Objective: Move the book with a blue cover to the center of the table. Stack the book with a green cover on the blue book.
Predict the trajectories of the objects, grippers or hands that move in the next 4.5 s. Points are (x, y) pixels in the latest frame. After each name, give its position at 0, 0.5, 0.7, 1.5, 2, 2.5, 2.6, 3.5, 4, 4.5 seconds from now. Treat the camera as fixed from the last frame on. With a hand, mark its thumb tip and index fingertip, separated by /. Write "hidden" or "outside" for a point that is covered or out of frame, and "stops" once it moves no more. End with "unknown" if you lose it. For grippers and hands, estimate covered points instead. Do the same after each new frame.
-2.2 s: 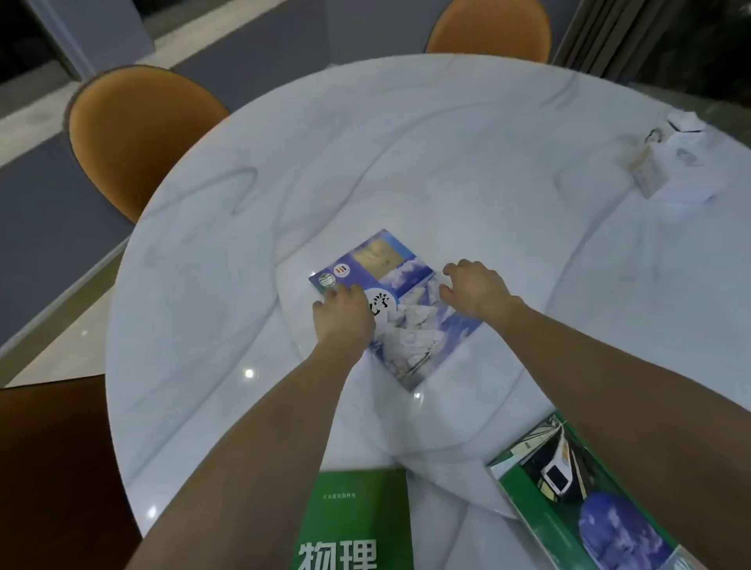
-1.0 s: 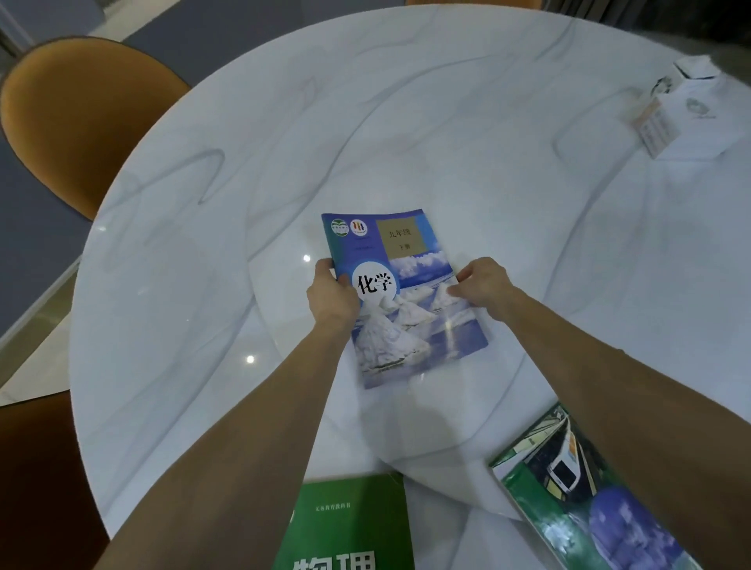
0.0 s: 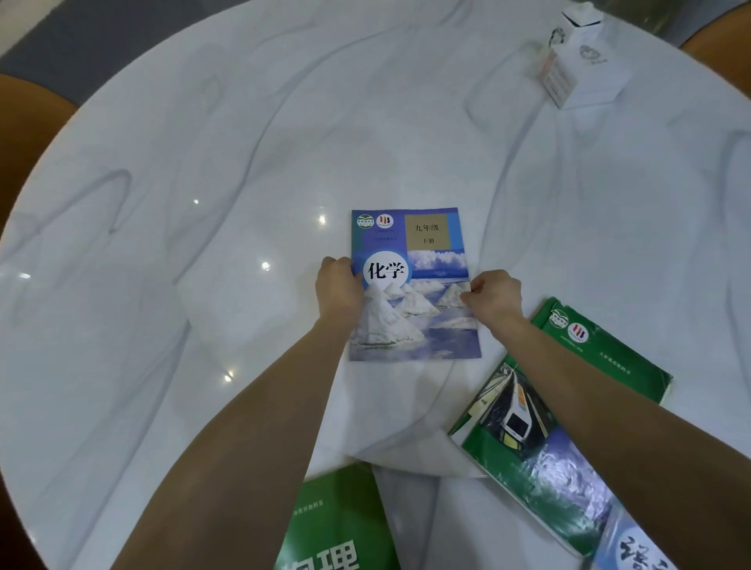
worn dark green physics textbook: (559, 423) (559, 423) (559, 423) (559, 423) (558, 416) (568, 401) (560, 378) (425, 282) (415, 281) (414, 283)
left hand: (348, 274)/(347, 281) (358, 284)/(356, 277) (386, 288)/(380, 274) (502, 373)/(492, 359) (524, 389)/(493, 367) (516, 370)/(498, 370) (506, 355)/(488, 357) (374, 278)/(363, 281) (363, 280)/(353, 291) (361, 283)/(353, 292)
right hand: (464, 293)/(469, 295) (477, 293)/(480, 294) (492, 296)/(498, 296) (611, 411)/(620, 403) (612, 441)/(625, 443) (641, 415)/(652, 392) (637, 389)/(646, 366) (477, 271)/(476, 255) (461, 272)/(465, 269) (461, 274)/(469, 273)

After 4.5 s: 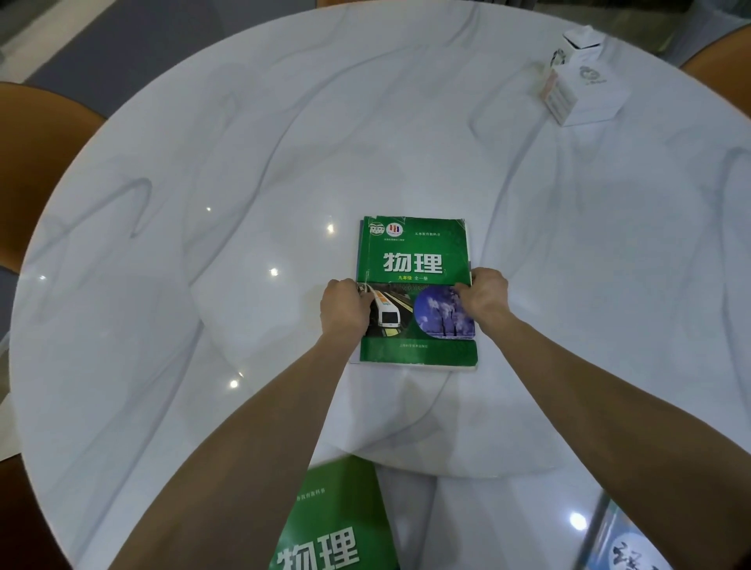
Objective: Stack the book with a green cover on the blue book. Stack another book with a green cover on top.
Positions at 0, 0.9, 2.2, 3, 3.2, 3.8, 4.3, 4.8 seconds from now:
lighter green physics textbook: (334, 524) (334, 524) (338, 502) (309, 507) (306, 482) (379, 362) (413, 280) (417, 280)
left hand: (364, 289)/(356, 298) (326, 372)/(314, 364) outside outside outside (303, 407)/(301, 392) (349, 276)/(344, 272) (364, 266)/(357, 264)
right hand: (461, 283)/(469, 281) (399, 355)/(398, 334) outside/(403, 561) outside/(376, 567) (382, 548)/(387, 534) (469, 402)/(473, 382) (486, 286)/(488, 278) (471, 282)/(475, 275)

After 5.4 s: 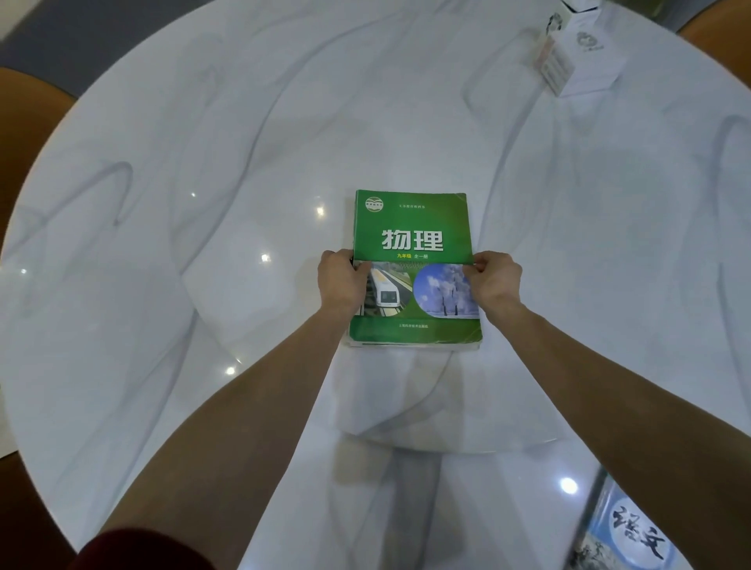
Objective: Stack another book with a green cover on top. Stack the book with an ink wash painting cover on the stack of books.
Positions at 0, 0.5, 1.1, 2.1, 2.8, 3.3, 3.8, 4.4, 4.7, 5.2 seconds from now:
textbook with ink wash painting cover: (628, 529) (628, 529) (628, 529) (628, 529) (628, 529) (637, 545) (668, 558) (607, 423) (525, 346) (446, 265)
left hand: (364, 261)/(360, 262) (363, 263)/(359, 264) (361, 265)/(354, 263) (506, 405)/(496, 389) (614, 534)/(600, 505) (604, 522)/(585, 502) (628, 518)/(624, 509) (538, 389)/(530, 382) (455, 324)/(450, 313) (379, 250)/(374, 246)
right hand: (475, 268)/(473, 262) (480, 272)/(474, 269) (478, 266)/(481, 266) (597, 430)/(597, 424) outside outside outside (693, 450)/(707, 470) (602, 355)/(617, 375) (500, 260)/(508, 270)

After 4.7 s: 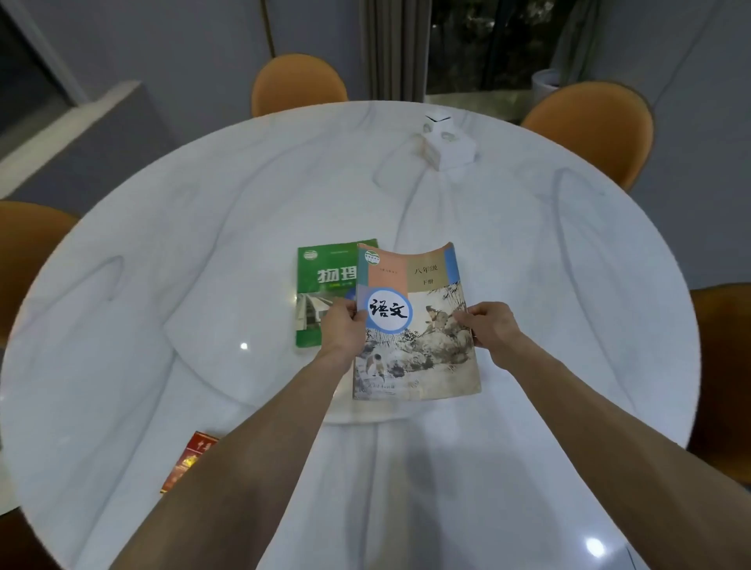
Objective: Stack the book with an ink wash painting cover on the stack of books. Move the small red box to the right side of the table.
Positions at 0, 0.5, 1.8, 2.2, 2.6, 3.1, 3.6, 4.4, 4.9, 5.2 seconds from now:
textbook with ink wash painting cover: (414, 323) (360, 285) (347, 293) (343, 291) stops
small red box: (189, 463) (189, 463) (189, 463) (189, 463) (189, 463) (189, 463) (189, 463) (196, 469) (197, 448) (227, 417)
left hand: (359, 311)/(357, 307) (307, 277)/(305, 276) (298, 295)/(299, 295) (296, 293)/(292, 291) (284, 305)/(281, 304) (248, 361)/(244, 350) (205, 453)/(192, 435) (189, 500)/(203, 430) (221, 471)/(205, 416) (244, 444)/(226, 391)
right hand: (455, 314)/(462, 321) (390, 270)/(393, 274) (383, 284)/(390, 292) (383, 279)/(389, 278) (354, 282)/(357, 282) (295, 337)/(301, 328) (242, 421)/(249, 410) (218, 475)/(215, 447) (213, 447)/(211, 427) (243, 417)/(242, 398)

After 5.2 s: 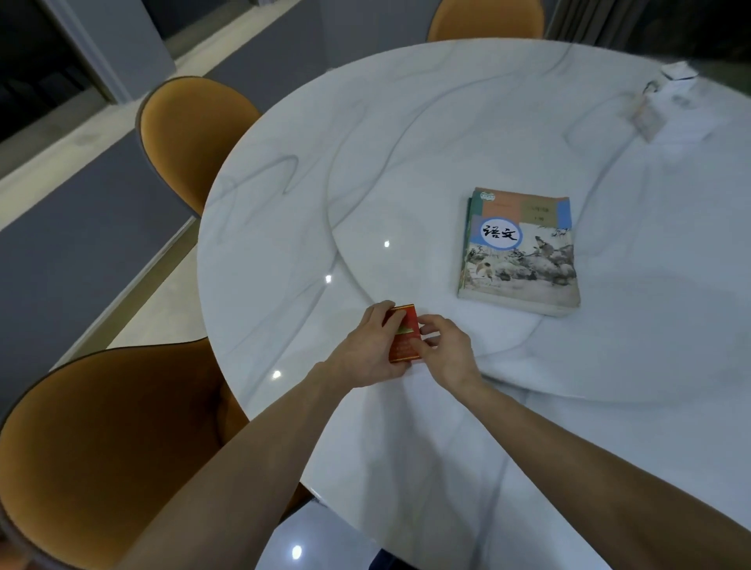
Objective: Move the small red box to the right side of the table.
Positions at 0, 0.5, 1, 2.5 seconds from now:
small red box: (404, 333) (521, 337) (718, 378) outside
left hand: (412, 363)/(402, 309) (533, 368)/(525, 309) (733, 413)/(711, 351) outside
right hand: (415, 338)/(415, 320) (543, 343)/(541, 328) (739, 385)/(730, 372) outside

